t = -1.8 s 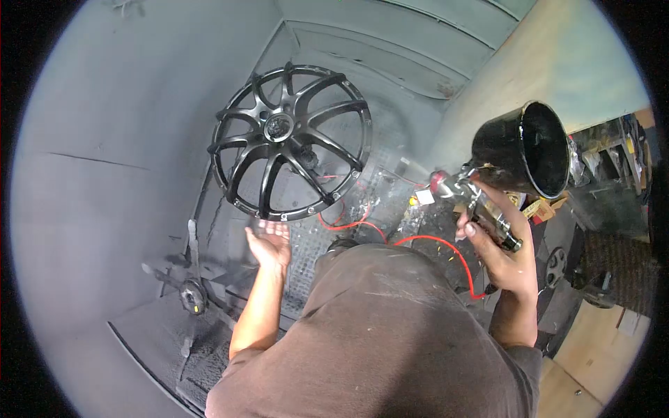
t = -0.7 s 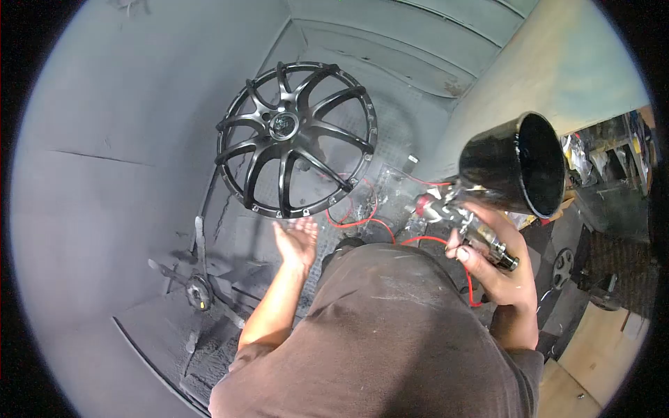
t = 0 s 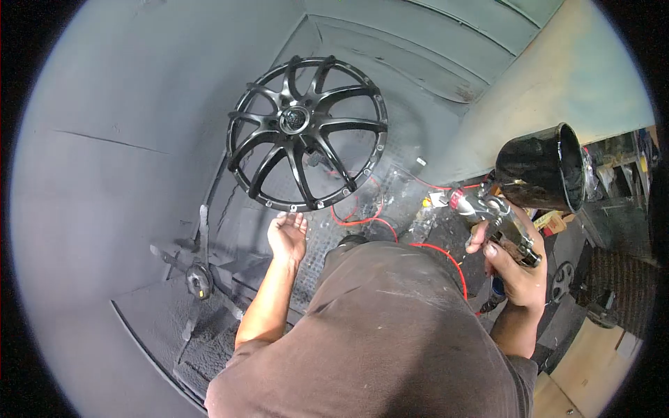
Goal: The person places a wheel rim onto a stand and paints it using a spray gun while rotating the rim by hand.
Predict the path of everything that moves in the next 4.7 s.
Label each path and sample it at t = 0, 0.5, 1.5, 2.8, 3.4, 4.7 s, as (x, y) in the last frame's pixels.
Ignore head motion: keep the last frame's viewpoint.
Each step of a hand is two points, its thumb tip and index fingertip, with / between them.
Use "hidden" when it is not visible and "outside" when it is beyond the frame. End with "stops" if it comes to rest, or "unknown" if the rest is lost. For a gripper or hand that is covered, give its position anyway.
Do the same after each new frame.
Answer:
spray gun with black cup: (507, 199) (475, 189) (403, 206) (445, 192) (395, 233) (421, 208)
left hand: (283, 216)/(285, 214) (354, 239)/(356, 236) (323, 233)/(319, 218) (300, 227)/(289, 211) (355, 249)/(362, 224) (295, 222)/(286, 208)
right hand: (487, 246)/(488, 204) (470, 239)/(464, 198) (403, 258)/(381, 223) (438, 247)/(430, 206) (402, 285)/(380, 252) (409, 259)/(398, 222)

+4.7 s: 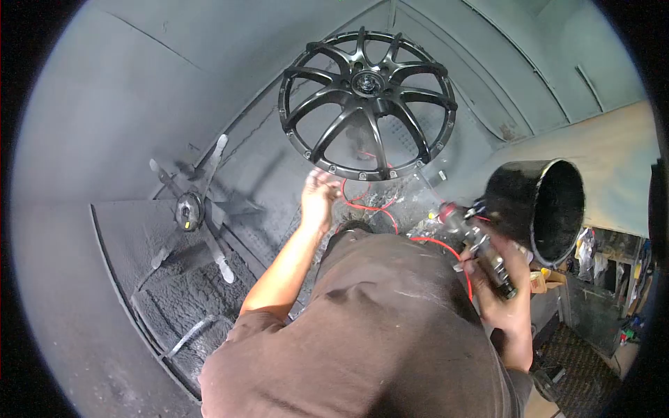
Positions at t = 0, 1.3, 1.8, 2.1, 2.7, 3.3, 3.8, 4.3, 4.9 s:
black alloy wheel rim: (367, 98) (366, 96) (366, 97) (366, 97) (366, 97) (372, 99) (378, 98) (367, 98) (394, 101)
spray gun with black cup: (500, 228) (516, 208) (484, 223) (462, 254) (554, 241) (555, 243) (530, 245) (549, 244) (549, 245)
left hand: (334, 189)/(329, 170) (332, 186)/(328, 168) (390, 233)/(408, 216) (397, 239)/(406, 235) (416, 252)/(423, 254) (360, 191)/(376, 184) (318, 166)/(356, 174) (245, 121)/(274, 123) (328, 179)/(364, 183)
right hand: (470, 269)/(475, 232) (485, 248)/(499, 211) (464, 278)/(466, 237) (442, 296)/(438, 260) (530, 265)/(540, 240) (533, 258)/(542, 235) (514, 272)/(518, 247) (532, 260)/(538, 239) (526, 259)/(537, 237)

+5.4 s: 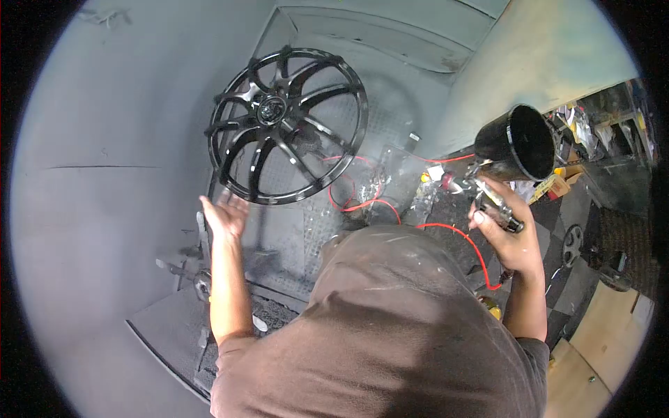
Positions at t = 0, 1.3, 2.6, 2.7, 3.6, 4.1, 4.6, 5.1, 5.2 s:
black alloy wheel rim: (283, 121) (279, 134) (224, 136) (220, 138) (229, 136) (233, 135) (234, 136) (240, 129) (243, 127)
spray gun with black cup: (493, 176) (483, 159) (228, 1) (232, 3) outside (207, 16) (190, 32) outside outside
left hand: (200, 198)/(228, 191) (351, 272)/(353, 270) (208, 182)/(225, 178) (215, 187)/(229, 184) (243, 211)/(235, 195) (302, 228)/(306, 208) (249, 213)/(246, 199) (261, 217)/(263, 205) (241, 211)/(240, 199)
right hand: (474, 219)/(475, 186) (472, 192)/(468, 159) (224, 33)/(233, 20) (229, 33)/(237, 21) (254, 25)/(249, 12) (213, 47)/(216, 37) (198, 57)/(193, 48) (258, 25)/(249, 16) (281, 24)/(270, 15)

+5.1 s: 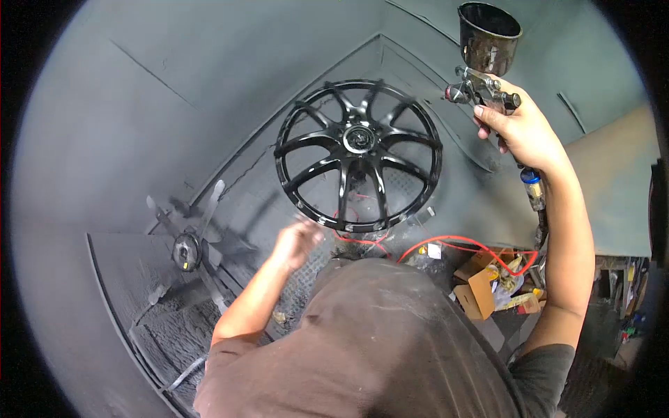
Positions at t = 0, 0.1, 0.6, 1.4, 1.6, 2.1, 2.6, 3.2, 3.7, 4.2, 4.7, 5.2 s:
black alloy wheel rim: (359, 150) (360, 149) (369, 156) (355, 154) (357, 153) (362, 154) (362, 154) (358, 154) (357, 152) (345, 149) (348, 151) (343, 149)
spray gun with black cup: (485, 84) (492, 95) (513, 210) (463, 121) (498, 116) (527, 204) (460, 212) (520, 167) (531, 149) (516, 143) (523, 149) (512, 148)
left hand: (309, 231)/(315, 220) (293, 214)/(295, 202) (372, 273)/(382, 265) (308, 224)/(303, 208) (295, 210)/(295, 193) (363, 271)/(370, 259) (365, 271)/(374, 258) (328, 236)/(323, 228) (294, 212)/(294, 192) (327, 244)/(328, 227) (313, 228)/(310, 214) (344, 249)/(349, 233)
right hand: (477, 111)/(467, 88) (484, 121)/(474, 98) (505, 242)/(501, 210) (451, 162)/(445, 124) (487, 148)/(484, 114) (517, 238)/(515, 209) (457, 262)/(448, 225) (509, 212)/(505, 163) (518, 200)/(514, 154) (503, 197)/(501, 145) (510, 199)/(507, 153) (502, 190)/(501, 149)

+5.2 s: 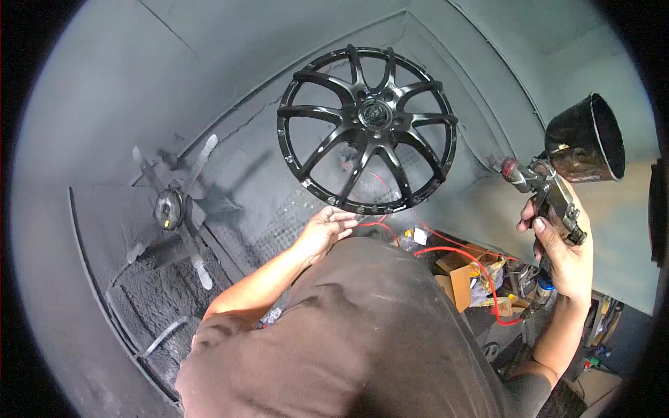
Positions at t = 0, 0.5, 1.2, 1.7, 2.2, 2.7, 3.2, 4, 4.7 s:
black alloy wheel rim: (370, 126) (366, 126) (352, 120) (350, 121) (348, 121) (354, 120) (354, 116) (352, 119) (349, 119)
spray gun with black cup: (556, 178) (496, 236) (525, 187) (470, 226) (517, 183) (483, 206) (506, 197) (507, 196) (513, 181)
left hand: (341, 230)/(348, 213) (344, 246)/(360, 236) (324, 219)/(328, 197) (346, 239)/(360, 218) (325, 219)/(330, 204) (335, 227)/(344, 209) (338, 225)/(342, 208) (334, 223)/(336, 205) (331, 218)/(335, 202)
right hand: (538, 219)/(541, 173) (484, 305)/(478, 258) (502, 250)/(507, 193) (453, 293)/(443, 247) (490, 251)/(493, 196) (456, 275)/(454, 227) (477, 268)/(476, 216) (478, 262)/(479, 216) (487, 237)/(493, 188)

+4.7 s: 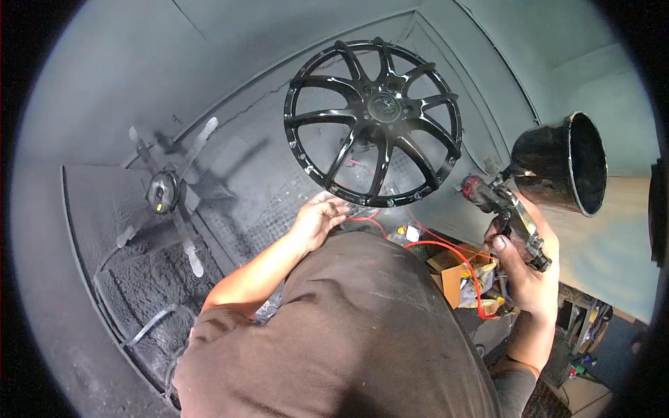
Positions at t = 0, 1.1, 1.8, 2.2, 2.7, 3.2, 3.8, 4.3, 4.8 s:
black alloy wheel rim: (376, 118) (383, 124) (371, 122) (391, 126) (373, 122) (377, 124) (379, 124) (388, 128) (385, 122)
spray gun with black cup: (525, 194) (514, 273) (548, 275) (523, 281) (528, 285) (531, 282) (529, 285) (534, 276) (533, 276)
left hand: (335, 213)/(341, 197) (326, 206)/(331, 197) (263, 128)/(292, 134) (318, 192)/(356, 206) (253, 107)/(283, 119) (255, 95)/(292, 103) (261, 101)/(290, 106) (361, 248)/(369, 238) (362, 248)/(364, 244)
right hand: (497, 243)/(505, 199) (498, 299)/(504, 273) (532, 288)/(540, 268) (506, 312)/(508, 282) (510, 306)/(514, 281) (513, 301)/(518, 275) (510, 308)/(518, 279) (520, 286)/(528, 267) (517, 295)/(520, 273)

